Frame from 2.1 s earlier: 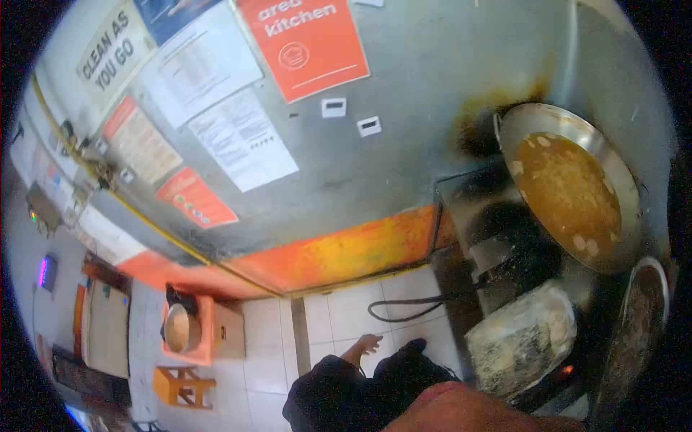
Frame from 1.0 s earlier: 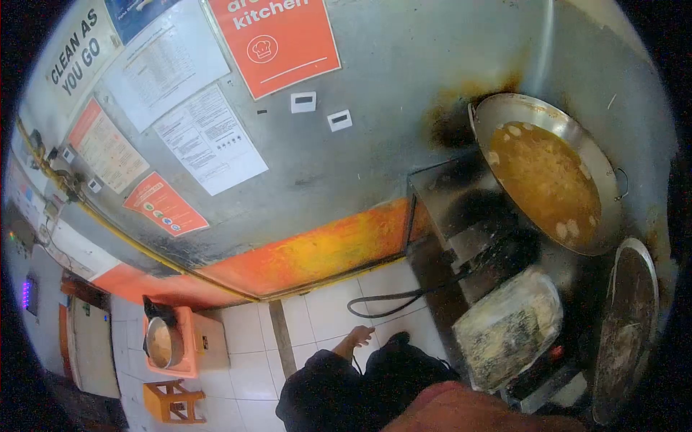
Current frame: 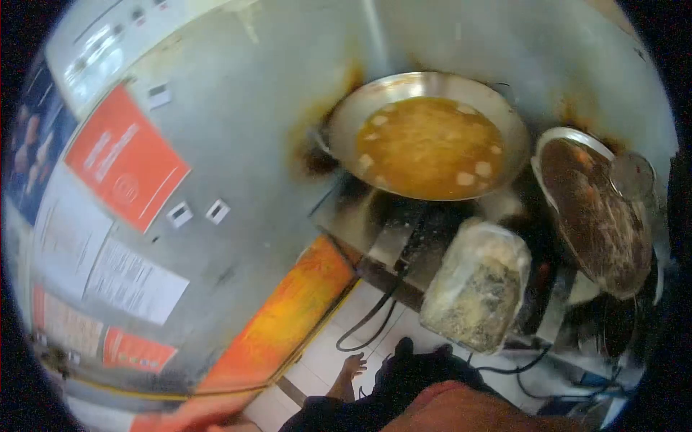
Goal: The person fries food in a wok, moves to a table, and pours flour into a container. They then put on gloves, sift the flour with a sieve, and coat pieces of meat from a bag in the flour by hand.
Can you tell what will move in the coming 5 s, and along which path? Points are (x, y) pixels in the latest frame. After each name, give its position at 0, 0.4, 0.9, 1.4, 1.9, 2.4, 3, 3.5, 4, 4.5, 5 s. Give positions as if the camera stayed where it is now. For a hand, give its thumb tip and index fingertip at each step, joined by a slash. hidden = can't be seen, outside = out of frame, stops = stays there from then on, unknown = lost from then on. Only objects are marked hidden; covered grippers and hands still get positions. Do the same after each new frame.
wire mesh skimmer: (631, 175) (557, 87) (469, 120) (434, 132) (428, 116) (465, 141) (442, 139) (416, 116) (413, 98) (451, 87) (456, 140)

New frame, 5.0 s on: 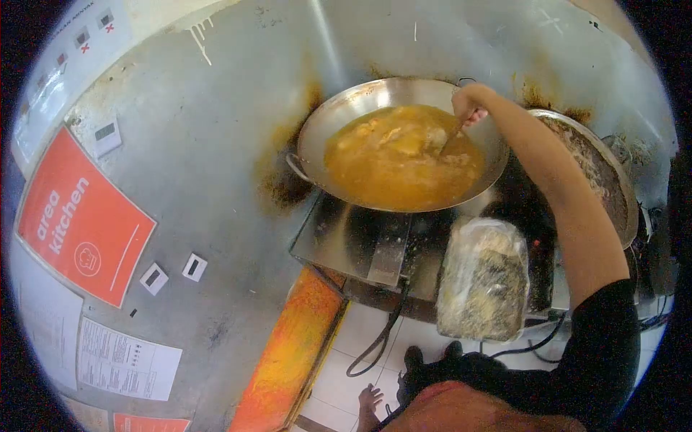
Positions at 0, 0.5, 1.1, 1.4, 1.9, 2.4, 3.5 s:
wire mesh skimmer: (441, 147) (380, 162) (408, 156) (393, 153) (382, 144) (389, 155) (481, 119)
right hand: (475, 119)/(476, 121) (437, 140)/(439, 142) (462, 112)/(469, 115) (457, 106)/(455, 112) (451, 89)/(450, 96) (456, 112)/(464, 114) (483, 104)/(479, 97)

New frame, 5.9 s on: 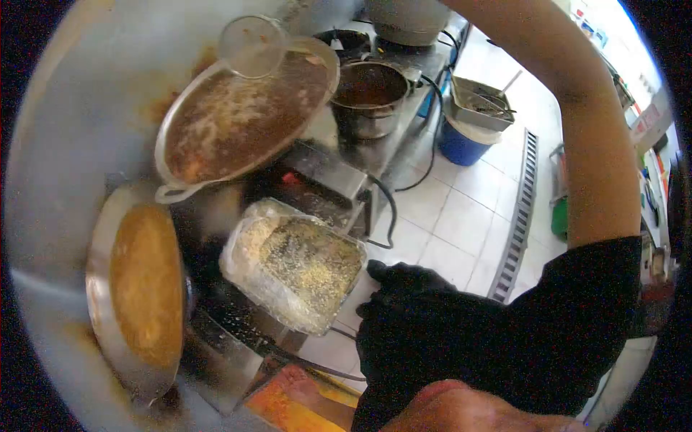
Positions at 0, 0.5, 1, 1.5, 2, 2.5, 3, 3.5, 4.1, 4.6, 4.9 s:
wire mesh skimmer: hidden (284, 34) (266, 81) (257, 84) (232, 92) (289, 34) (380, 82) hidden hidden hidden hidden

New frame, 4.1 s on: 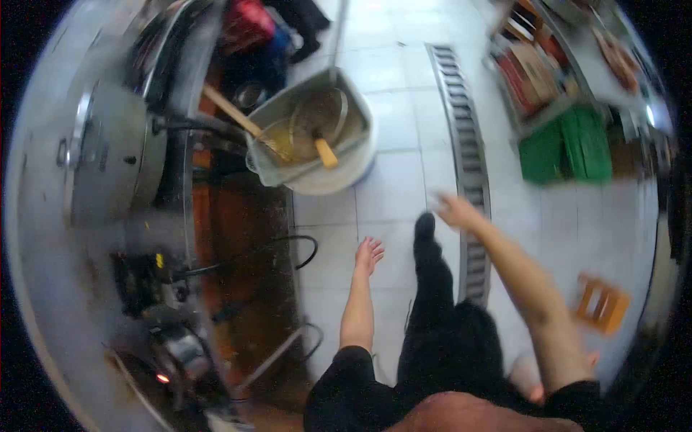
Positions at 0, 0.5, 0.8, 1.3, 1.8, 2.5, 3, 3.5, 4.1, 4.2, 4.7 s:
shallow metal tray with plastic liner: hidden hidden hidden hidden (649, 136) (649, 136) (640, 145) (642, 149) (640, 154) (639, 156) (634, 172)
steel knife: hidden hidden hidden hidden hidden (652, 163) (652, 163) (652, 163) (643, 177) (642, 178) (644, 188)
left hand: (367, 236)/(372, 237) (338, 178)/(353, 175) (342, 185)/(356, 182) (448, 262)/(445, 267) (597, 203)/(585, 205) (650, 162)/(647, 164) (643, 153)/(640, 152) (646, 154)/(642, 157) (641, 168)/(637, 172) (639, 171)/(636, 174) (636, 185)/(631, 188)
right hand: (432, 207)/(432, 198) (540, 312)/(539, 317) (532, 246)/(529, 249) (572, 329)/(568, 330) (641, 247)/(637, 246) (656, 208)/(654, 209) (651, 148)/(650, 149) (651, 150)/(649, 150) (651, 172)/(648, 166) (649, 172)/(646, 167) (651, 182)/(648, 180)

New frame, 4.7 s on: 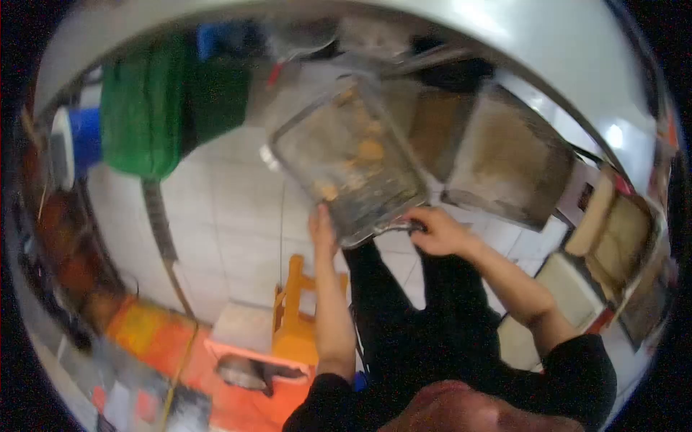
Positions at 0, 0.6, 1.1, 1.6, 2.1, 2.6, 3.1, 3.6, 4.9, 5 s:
shallow metal tray with plastic liner: (346, 162) (470, 276) (537, 373) (449, 404) (386, 419) (337, 424) (294, 411) (290, 415) hidden hidden
steel knife: (400, 226) (484, 357) (348, 408) (391, 397) (302, 386) (282, 401) (299, 407) (366, 422) (491, 268) (483, 287)
black cloth: (281, 374) (281, 374) (281, 374) (281, 374) (281, 374) (266, 385) (273, 387) stops
large steel tub of flour: (508, 160) (508, 160) (508, 160) (508, 160) (508, 160) (508, 160) (508, 160) (508, 160) (494, 170) (495, 212)
left hand: (321, 202)/(324, 198) (447, 320)/(430, 307) (556, 367)/(534, 335) (463, 385)/(457, 374) (410, 405)/(407, 395) (356, 403)/(358, 395) (306, 392)/(306, 387) (344, 390)/(350, 384) (474, 181)/(463, 168) (453, 230)/(452, 211)
right hand: (417, 234)/(405, 219) (494, 372)/(491, 370) (364, 427)/(352, 419) (401, 413)/(394, 404) (307, 394)/(301, 394) (289, 407)/(287, 405) (300, 413)/(297, 412) outside/(364, 426) (536, 254)/(534, 249) (524, 297)/(516, 291)

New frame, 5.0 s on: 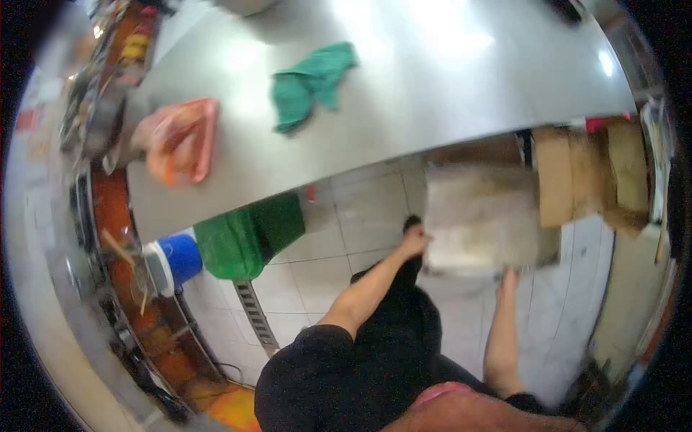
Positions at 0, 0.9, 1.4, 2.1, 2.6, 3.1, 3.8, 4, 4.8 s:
steel knife: (483, 265) (347, 394) (254, 241) (509, 58) (486, 39) (448, 124) hidden hidden hidden
large steel tub of flour: (487, 219) (433, 299) (315, 122) (286, 69) (279, 67) stops
left hand: (432, 238)/(431, 230) (238, 286)/(254, 272) (174, 162)/(178, 163) (164, 144)/(155, 135) (227, 256)/(223, 252) (355, 360)/(363, 358) (222, 314)/(224, 305) (158, 254)/(156, 239) (277, 47)/(255, 37)
right hand: (508, 260)/(504, 260) (377, 404)/(386, 400) (271, 192)/(295, 186) (499, 11)/(504, 19) (477, 42)/(480, 28) (439, 135)/(452, 113) (343, 104)/(332, 70) (358, 67)/(341, 60) (276, 30)/(285, 25)

